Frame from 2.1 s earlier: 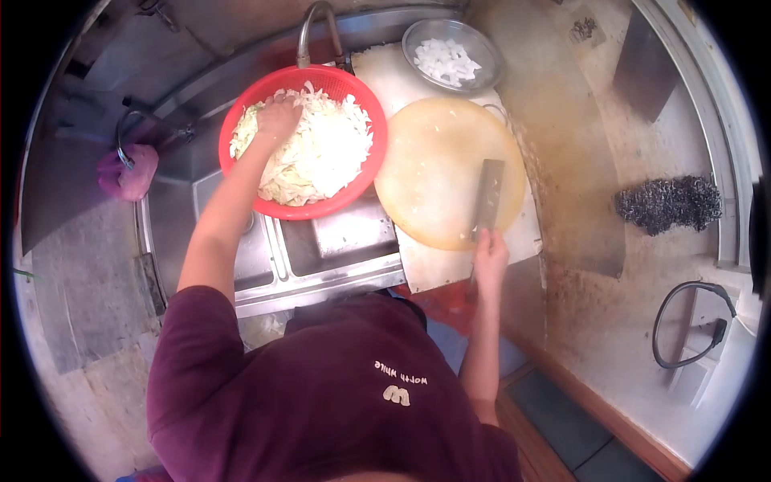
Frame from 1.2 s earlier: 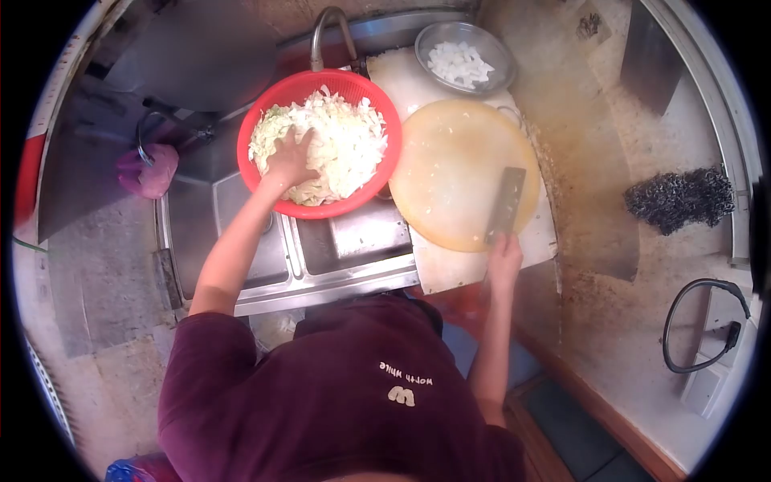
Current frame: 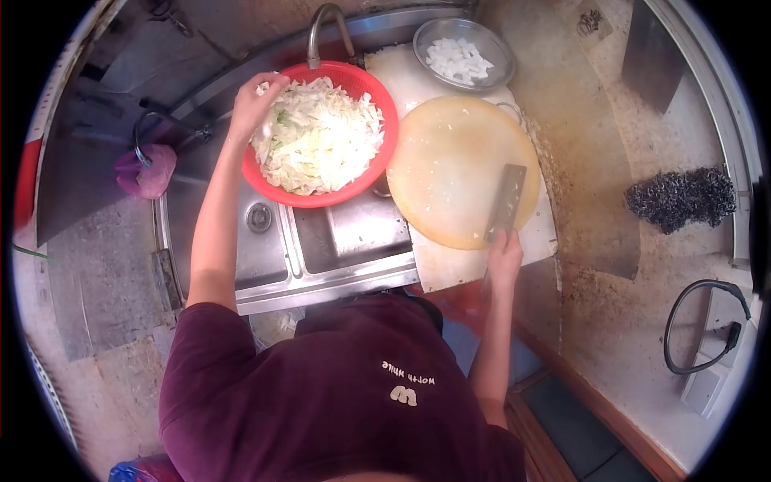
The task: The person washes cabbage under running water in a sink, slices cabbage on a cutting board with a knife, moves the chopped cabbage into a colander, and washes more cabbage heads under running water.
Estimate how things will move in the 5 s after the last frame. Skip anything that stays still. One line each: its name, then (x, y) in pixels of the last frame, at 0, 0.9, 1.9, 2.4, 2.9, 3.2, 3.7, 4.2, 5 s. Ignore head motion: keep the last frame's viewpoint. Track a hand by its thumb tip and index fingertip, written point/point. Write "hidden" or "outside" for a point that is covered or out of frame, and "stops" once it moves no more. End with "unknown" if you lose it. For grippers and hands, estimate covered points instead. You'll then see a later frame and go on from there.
cleaver with wooden handle: (507, 206) (506, 206) (507, 206) (517, 169) (512, 190) stops
red plastic bag: (458, 304) (458, 304) (458, 304) (458, 304) (458, 304) (458, 304) (476, 314) (477, 328) (463, 380)
left hand: (283, 84)/(279, 76) (294, 135)/(295, 114) (281, 131)/(277, 116) (300, 177)/(297, 165) (276, 210)/(276, 202) (339, 273)/(344, 266) (457, 361)/(460, 354) (466, 340)/(469, 336) (418, 339)/(422, 332)
right hand: (502, 231)/(502, 233) (501, 231)/(500, 231) (502, 231)/(501, 233) (516, 203)/(521, 196) (524, 301)/(529, 299) (489, 329)/(497, 337) (498, 334)/(497, 328) (504, 375)/(505, 361) outside/(528, 468)

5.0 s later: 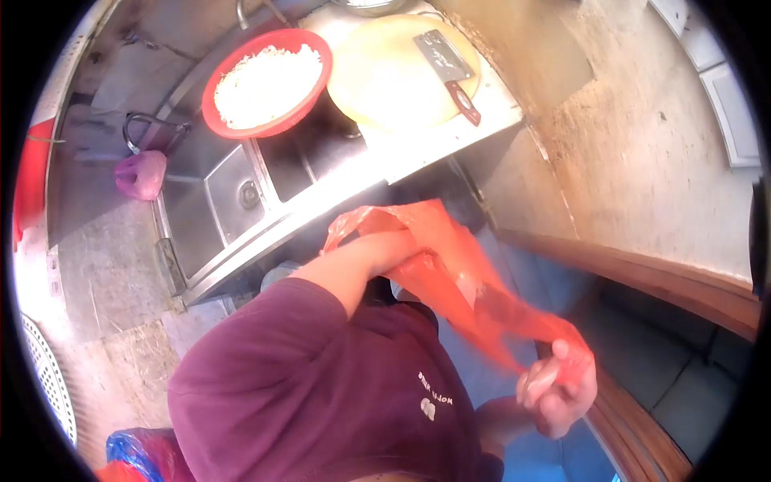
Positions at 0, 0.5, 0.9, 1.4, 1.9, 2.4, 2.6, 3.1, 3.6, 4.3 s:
red plastic bag: (452, 265) (466, 269) (449, 255) (435, 240) (480, 241) (450, 228) (439, 244) (427, 245) (436, 235) (467, 276)
green-tipped napa cabbage: hidden (437, 261) (423, 253) (396, 85) (394, 71) stops
left hand: (414, 260)/(418, 253) (458, 279)/(471, 272) (433, 266)/(451, 250) (378, 77)/(393, 75) (393, 64)/(359, 44) (462, 272)/(464, 273) (447, 251)/(449, 250) (454, 222)/(457, 219) (472, 213)/(476, 209) (525, 238)/(532, 233)
right hand: (544, 403)/(558, 342) (554, 307)/(564, 273) (533, 283)/(545, 251) (488, 302)/(490, 282) (527, 317)/(537, 292) (509, 349)/(516, 291) (484, 379)/(490, 302) (528, 380)/(553, 334) (515, 398)/(539, 358) (561, 369)/(588, 334)

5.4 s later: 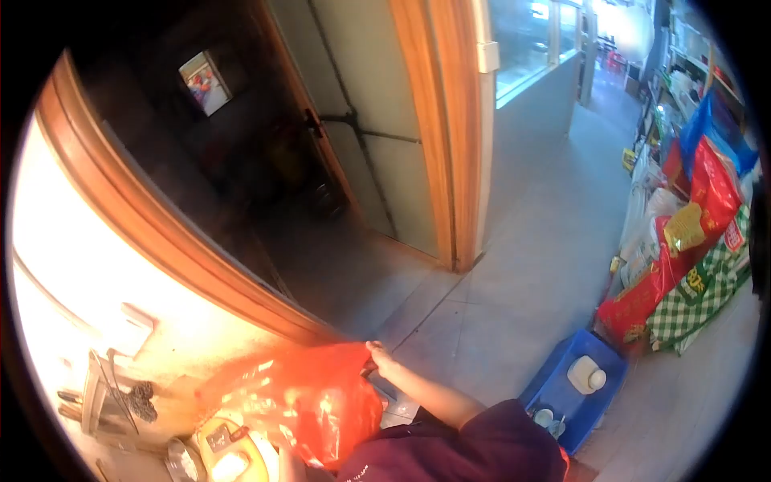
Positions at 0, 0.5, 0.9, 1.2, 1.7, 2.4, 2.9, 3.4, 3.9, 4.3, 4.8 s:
red plastic bag: (307, 398) (313, 413) (358, 377) (375, 362) (347, 383) outside outside hidden hidden hidden hidden
pale napa cabbage: hidden (265, 438) outside outside outside stops
left hand: (308, 392)/(305, 383) (263, 436)/(256, 429) outside outside (263, 459)/(247, 463) outside outside unknown
right hand: (365, 340)/(362, 345) (358, 325)/(350, 331) (385, 307)/(376, 311) (389, 313)/(380, 315) (333, 366)/(328, 372) outside outside outside outside outside outside

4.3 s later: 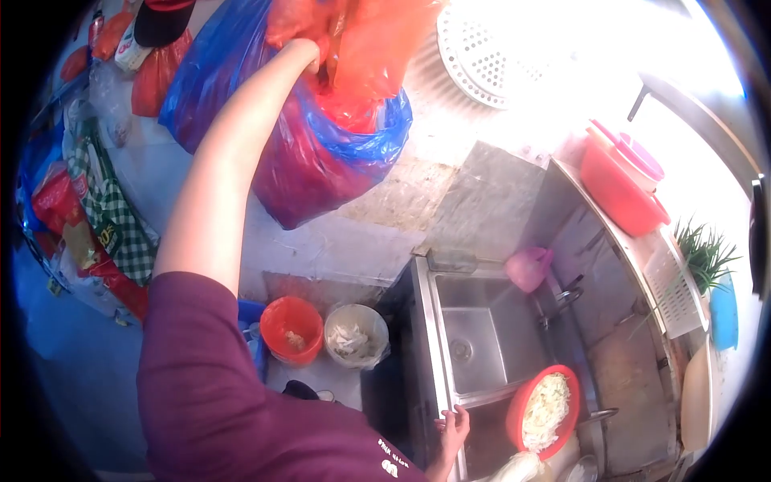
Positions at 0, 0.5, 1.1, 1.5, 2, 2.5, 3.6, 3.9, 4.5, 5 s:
red plastic bag: (301, 22) (320, 38) (320, 28) (320, 27) hidden hidden hidden hidden hidden hidden
pale napa cabbage: (519, 470) (519, 470) (519, 470) (519, 470) (519, 470) (519, 470) (520, 477) (548, 438) (501, 315) (508, 323)
left hand: (326, 38)/(327, 25) (300, 93)/(306, 75) (327, 41)/(322, 37) (324, 51)/(319, 49) (493, 299)/(491, 297) (484, 423)/(484, 422) outside (549, 448)/(571, 436) (513, 315)/(512, 299) (520, 321)/(518, 309)
right hand: (449, 413)/(455, 406) (442, 410)/(447, 403) (436, 406)/(439, 399) (440, 418)/(440, 414) (447, 430)/(449, 426) outside outside outside (546, 336)/(535, 338) (547, 333)/(540, 330)

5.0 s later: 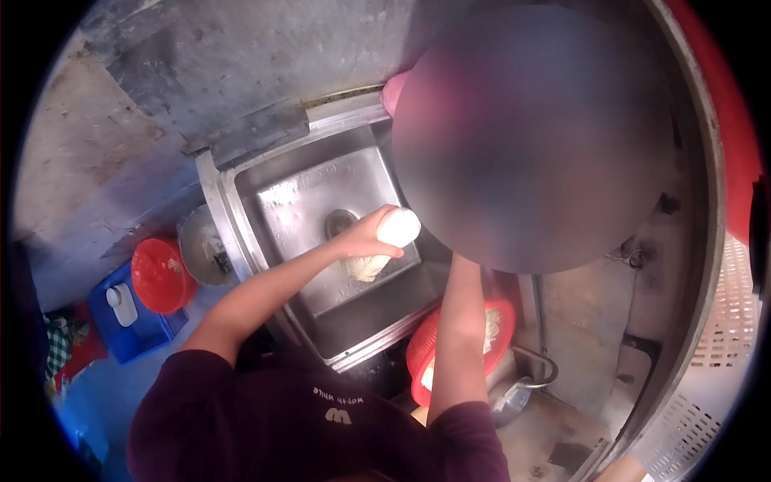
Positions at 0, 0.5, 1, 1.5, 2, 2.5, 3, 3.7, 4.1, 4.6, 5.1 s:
green-tipped napa cabbage: (444, 437) (444, 437) (444, 437) (444, 437) (444, 437) (444, 437) (444, 437) (437, 442) (431, 426) (451, 412) (418, 367)
pale napa cabbage: (382, 243) (397, 233) (400, 230) (426, 222) (410, 246) (368, 265) (384, 347) outside (440, 476) (437, 441) (440, 453)
left hand: (400, 255)/(400, 211) (416, 233)/(410, 203) (416, 211)/(415, 201) (449, 214)/(429, 189) (423, 258)/(431, 225) (378, 278)/(386, 243) (391, 377)/(424, 334) (446, 465)/(445, 439) (441, 453)/(445, 434) (471, 439)/(471, 427) (426, 388)/(431, 375)
right hand: (472, 205)/(461, 201) (416, 205)/(429, 201) (418, 191)/(418, 183) (405, 258)/(421, 251) (462, 208)/(473, 202) (458, 213)/(471, 213) (394, 367)/(419, 343) outside outside (428, 462)/(433, 468) (420, 426)/(457, 429)

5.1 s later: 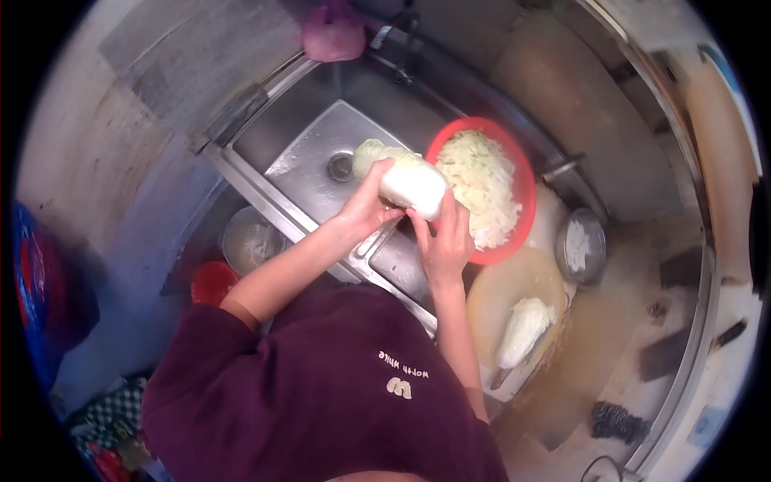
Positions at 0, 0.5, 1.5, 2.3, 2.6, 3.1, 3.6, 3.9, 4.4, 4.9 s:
green-tipped napa cabbage: (402, 178) (362, 167) (362, 165) (345, 138) (352, 143) (344, 178) (343, 165) (350, 157) (359, 145) (363, 125)
metal faucet handle: (404, 77) (404, 77) (404, 77) (404, 77) (404, 77) (404, 77) (404, 77) (414, 85) (383, 70) (383, 70)
left hand: (388, 159)/(408, 168) (329, 149)/(357, 156) (327, 144)/(358, 153) (345, 116)/(334, 111) (352, 123)/(340, 116) (341, 130)/(343, 124) (337, 138)/(335, 135) (345, 133)/(340, 129) (357, 121)/(350, 116) (356, 94)/(358, 94)
right hand: (412, 211)/(450, 189) (396, 160)/(398, 160) (341, 171)/(365, 130) (352, 82)/(354, 91) (352, 87)/(359, 94) (269, 84)/(269, 78) (393, 84)/(387, 94) (429, 84)/(406, 91) (394, 83)/(394, 90) (359, 67)/(353, 79)

